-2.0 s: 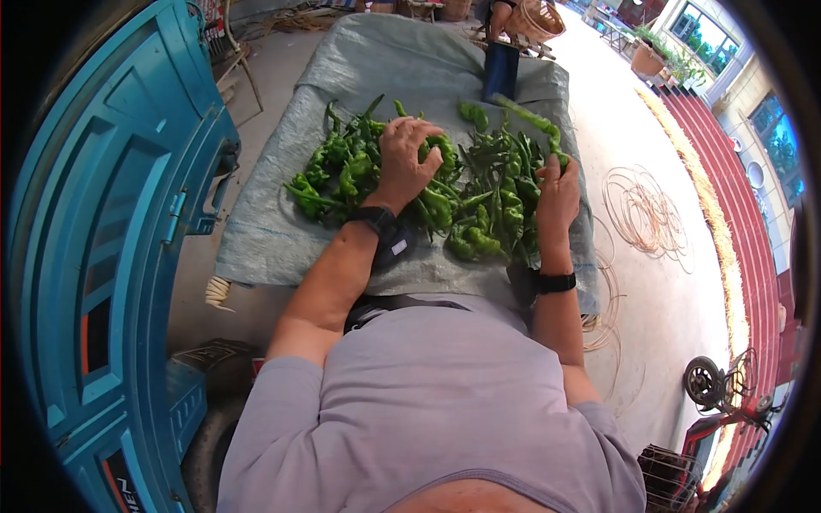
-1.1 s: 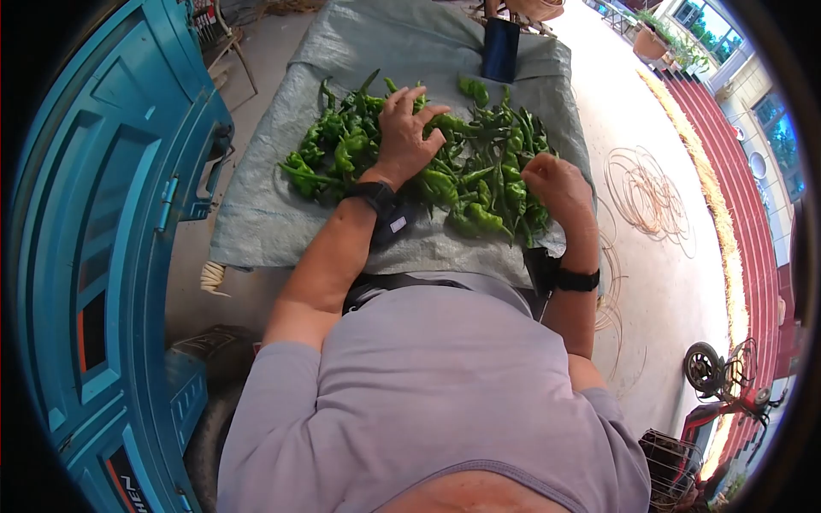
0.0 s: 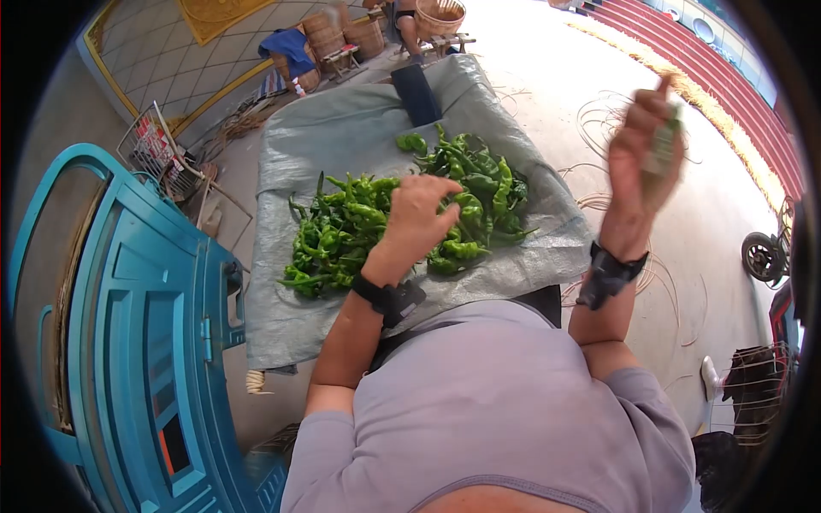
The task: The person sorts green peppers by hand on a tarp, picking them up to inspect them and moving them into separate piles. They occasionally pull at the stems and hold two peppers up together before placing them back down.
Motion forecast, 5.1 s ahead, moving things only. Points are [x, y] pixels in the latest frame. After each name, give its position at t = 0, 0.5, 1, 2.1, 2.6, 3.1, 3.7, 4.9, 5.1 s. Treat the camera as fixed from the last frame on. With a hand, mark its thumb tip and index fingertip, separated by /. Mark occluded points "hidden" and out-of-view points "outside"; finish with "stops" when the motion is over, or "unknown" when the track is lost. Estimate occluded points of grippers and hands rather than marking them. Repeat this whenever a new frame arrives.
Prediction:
thin dark green pepper: [662, 144] [662, 190] [662, 115] [686, 123] [622, 122] [600, 184] [573, 241] hidden hidden
long twisted green pepper: hidden hidden [546, 132] [633, 126] [595, 124] [417, 134] [349, 187] [349, 187] hidden
slender green pepper: hidden hidden hidden hidden hidden hidden hidden [396, 164] [356, 165]
left hand: [453, 209]/[457, 192] [482, 224]/[480, 202] [528, 143]/[532, 127] [622, 221]/[626, 184] [589, 204]/[587, 173] [428, 141]/[416, 131] [441, 211]/[435, 192] [415, 187]/[395, 176] [382, 182]/[354, 170]
right hand: [681, 129]/[661, 72] [701, 165]/[688, 147] [678, 158]/[674, 152] [679, 159]/[681, 154] [624, 148]/[619, 139] [529, 191]/[534, 174] [551, 202]/[555, 198] [472, 217]/[471, 208] [471, 250]/[468, 235]

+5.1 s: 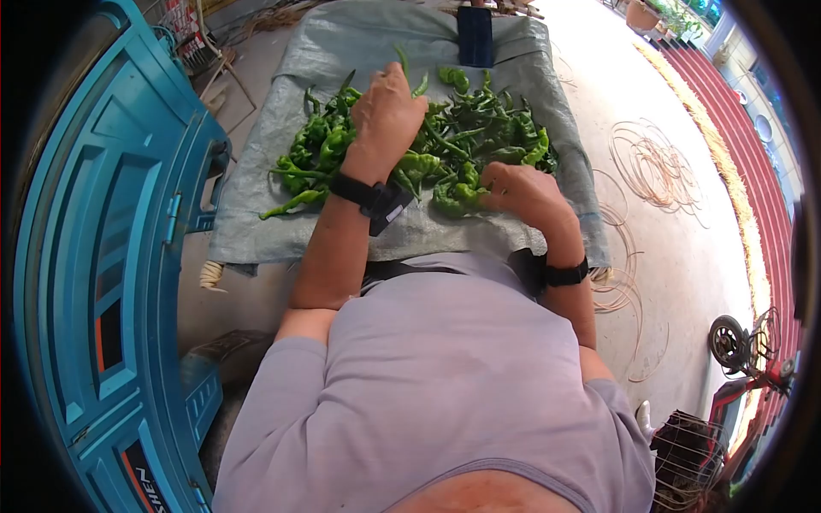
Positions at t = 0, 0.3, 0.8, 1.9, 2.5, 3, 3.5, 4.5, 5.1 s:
slender green pepper: [404, 69] [402, 83] [398, 108] [398, 108] [398, 108] [398, 108] hidden hidden hidden
stubby wrinkled green pepper: [470, 194] [477, 173] [497, 130] [494, 129] hidden hidden hidden hidden hidden
left hand: [424, 96]/[397, 75] [453, 111]/[442, 78] [480, 131]/[504, 111] [478, 136]/[495, 114] [474, 139]/[482, 116] [473, 128]/[494, 115] [453, 143]/[468, 123] [477, 133]/[478, 119] [500, 165]/[498, 150]
right hand: [490, 200]/[491, 185] [494, 191]/[498, 176] [527, 132]/[510, 124] [523, 130]/[511, 150] [515, 155]/[514, 144] [534, 128]/[514, 128] [495, 189]/[499, 167] [511, 149]/[505, 142] [539, 127]/[523, 125]

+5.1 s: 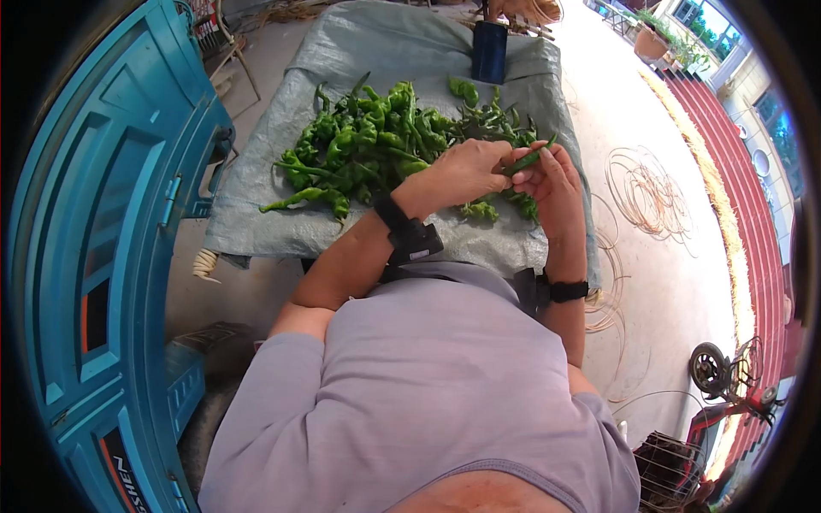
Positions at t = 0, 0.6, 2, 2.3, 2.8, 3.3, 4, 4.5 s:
small dark green pepper: [523, 162] [468, 98] hidden hidden hidden hidden hidden hidden
large wrinkled green pepper: hidden hidden [533, 189] [525, 195] [526, 176] [517, 173] [539, 163] [540, 163]
left hand: [507, 182]/[505, 167] [466, 117]/[455, 94] [496, 172]/[494, 150] [506, 176]/[512, 156] [483, 161]/[509, 147] [479, 188]/[492, 171] [497, 157]/[517, 137] [468, 163]/[488, 149]
right hand: [548, 149]/[533, 145] [506, 174]/[503, 180] [533, 222]/[539, 221] [550, 201]/[549, 211] [553, 178]/[557, 173] [535, 186]/[540, 179] [565, 170]/[552, 172] [540, 202]/[555, 192]

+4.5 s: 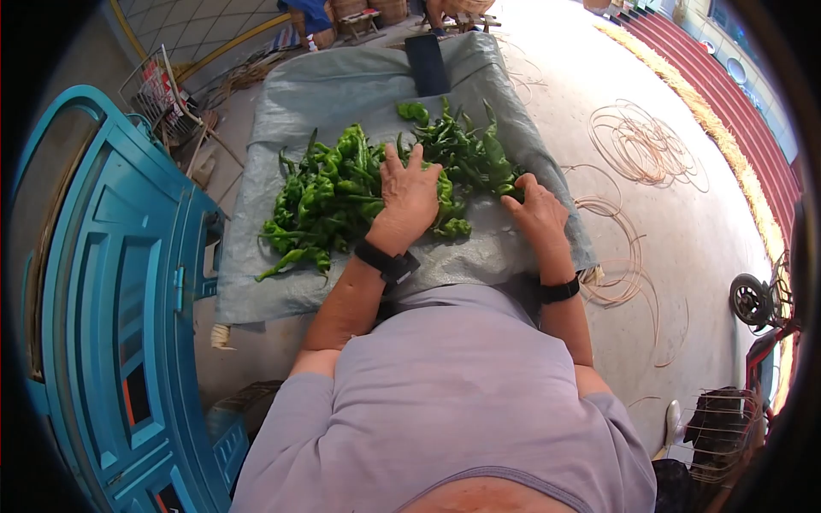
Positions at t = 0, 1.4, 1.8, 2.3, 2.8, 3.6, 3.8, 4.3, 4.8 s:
large wrinkled green pepper: [496, 160] [489, 172] [489, 169] [456, 132] [405, 121] [400, 124] [400, 124] hidden hidden
left hand: [421, 186]/[437, 166] [458, 164]/[448, 135] [446, 173]/[444, 152] [472, 158]/[448, 130] [428, 156]/[415, 133] [448, 174]/[459, 146] [437, 184]/[451, 153] [447, 195]/[455, 166] [464, 188]/[448, 179]
right hand: [507, 199]/[521, 184] [507, 180]/[510, 167] [506, 186]/[504, 179] [493, 180]/[482, 169] [501, 188]/[495, 172] [501, 157]/[493, 150] [492, 187]/[498, 167] [494, 193]/[493, 175] [496, 190]/[493, 175]

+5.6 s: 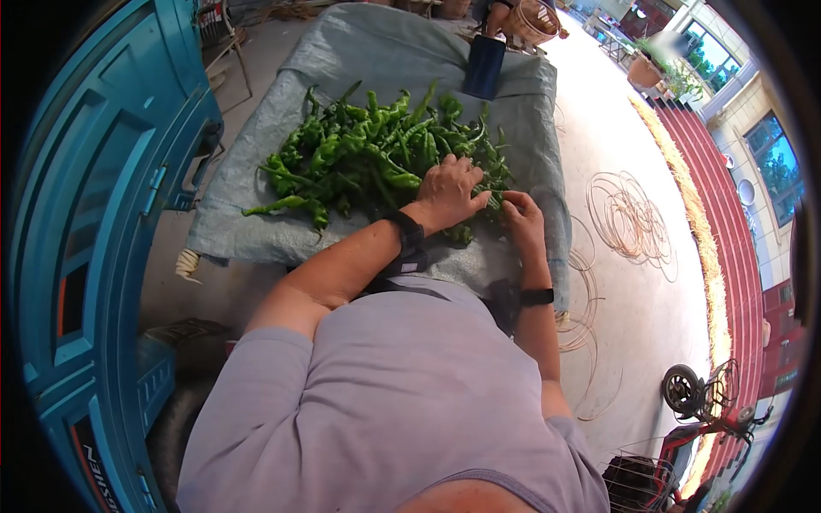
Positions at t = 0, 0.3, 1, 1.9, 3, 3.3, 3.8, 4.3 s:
left hand: [486, 196]/[476, 178] [488, 195]/[479, 171] [488, 195]/[480, 172] [480, 203]/[485, 172] [482, 204]/[483, 174] [479, 202]/[486, 158] [477, 204]/[491, 168] [478, 206]/[487, 175]
right hand: [505, 203]/[504, 196] [530, 194]/[529, 181] [489, 203]/[498, 207] [512, 184]/[512, 175] [507, 165]/[503, 158] [512, 160]/[512, 152] [494, 204]/[489, 200] [522, 175]/[518, 157]

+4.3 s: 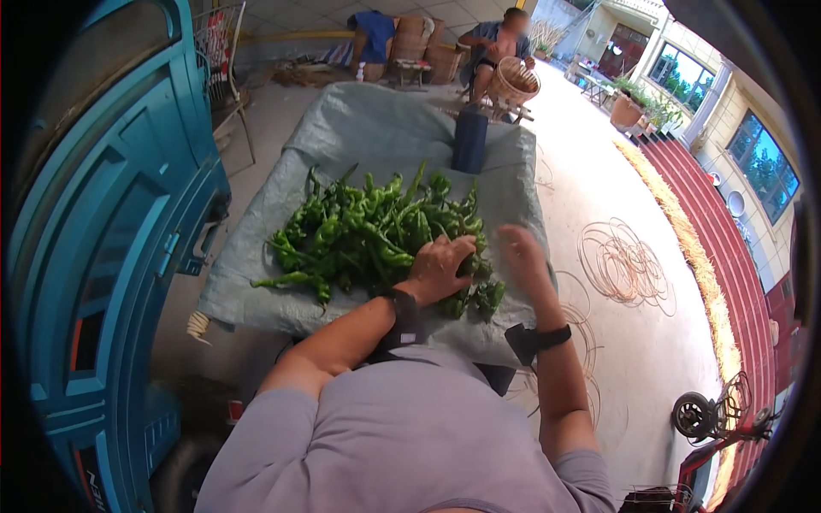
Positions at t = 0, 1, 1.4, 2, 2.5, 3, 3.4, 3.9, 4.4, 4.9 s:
small curved green pepper: hidden [500, 226] [496, 225] [473, 192] hidden hidden hidden hidden hidden hidden
long curved light green pepper: hidden hidden hidden hidden [466, 184] [488, 165] [502, 199] [491, 210] [483, 213] [472, 197]
curved dark green pepper: hidden hidden hidden hidden hidden hidden hidden [489, 257] [511, 223] [467, 247]
left hand: [467, 277]/[473, 249] [466, 275]/[471, 242] [468, 277]/[469, 252] [464, 276]/[470, 251] [463, 278]/[470, 251] [465, 279]/[470, 249] [473, 264]/[455, 225] [455, 244]/[454, 225] [454, 243]/[450, 224] [455, 242]/[445, 225]
right hand: [507, 245]/[501, 229] [481, 231]/[484, 224] [494, 239]/[506, 238] [464, 202]/[481, 196] [454, 203]/[456, 203] [491, 184]/[480, 183] [487, 238]/[482, 219] [504, 228]/[489, 236] [533, 201]/[516, 210] [460, 261]/[466, 241]

